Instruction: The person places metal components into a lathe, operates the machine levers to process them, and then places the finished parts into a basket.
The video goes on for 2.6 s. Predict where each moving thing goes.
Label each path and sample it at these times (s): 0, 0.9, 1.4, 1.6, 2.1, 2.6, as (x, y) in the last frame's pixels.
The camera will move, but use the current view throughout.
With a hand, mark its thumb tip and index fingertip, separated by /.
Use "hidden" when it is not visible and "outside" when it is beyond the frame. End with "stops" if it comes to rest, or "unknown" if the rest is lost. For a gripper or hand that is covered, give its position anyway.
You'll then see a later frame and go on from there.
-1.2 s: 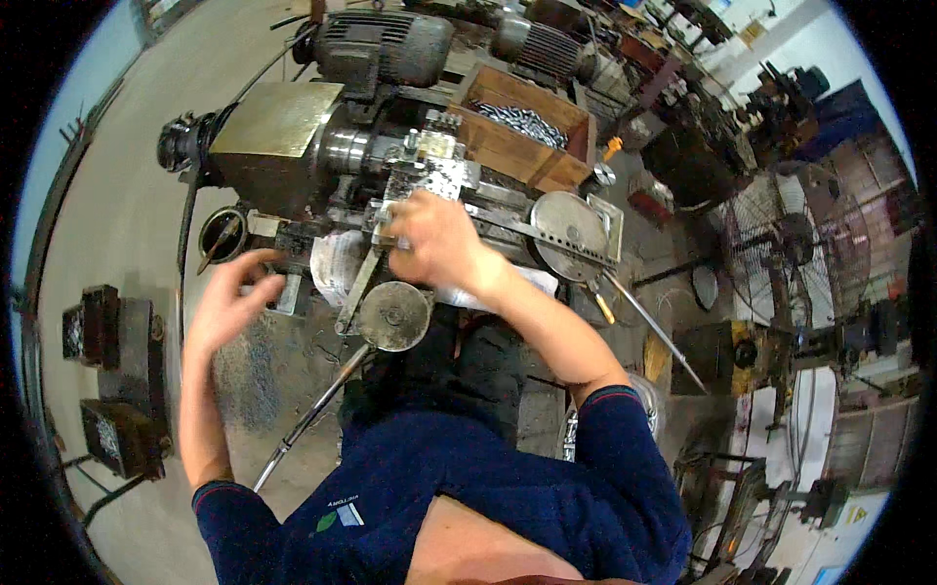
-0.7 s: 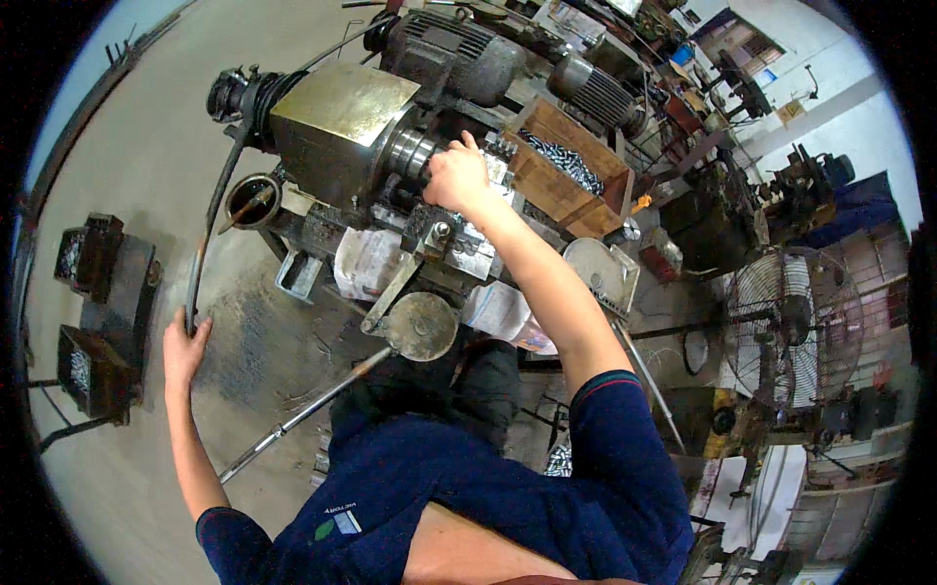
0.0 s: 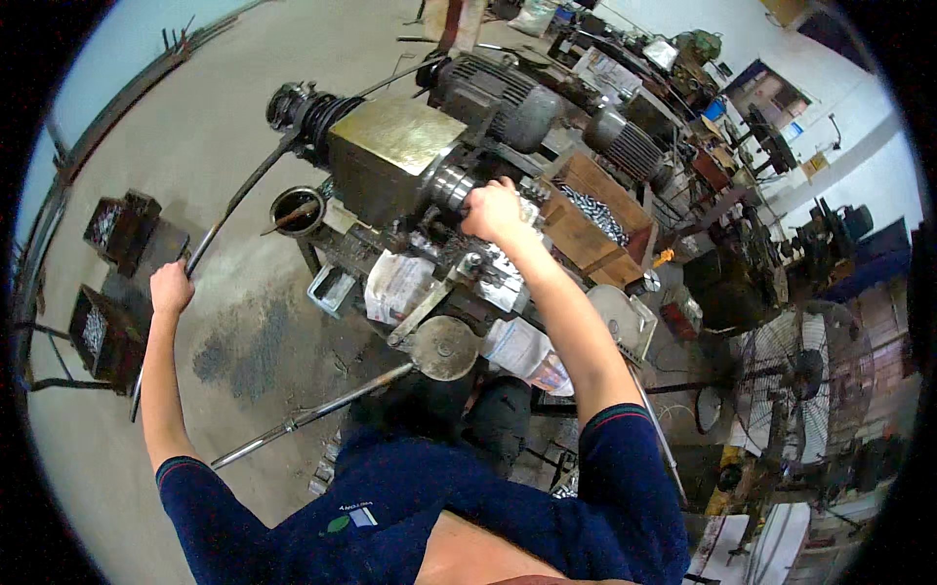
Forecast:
long curved clamping lever: (190, 265) (192, 240) (212, 232) stops
straight steel feed lever: (659, 431) (659, 431) (659, 431) (659, 430) (593, 441) (586, 437)
short black switch lever: hidden hidden (308, 257) (315, 274) stops
left hand: (183, 278)/(182, 274) (189, 245)/(188, 236) (308, 285)/(309, 278) (304, 281)/(305, 272) (275, 332)/(275, 327) (297, 297)/(295, 290)
right hand: (472, 223)/(477, 213) (479, 228)/(477, 208) (621, 373)/(629, 358) (643, 420)/(655, 405) (575, 480)/(586, 481) (568, 477)/(574, 479)

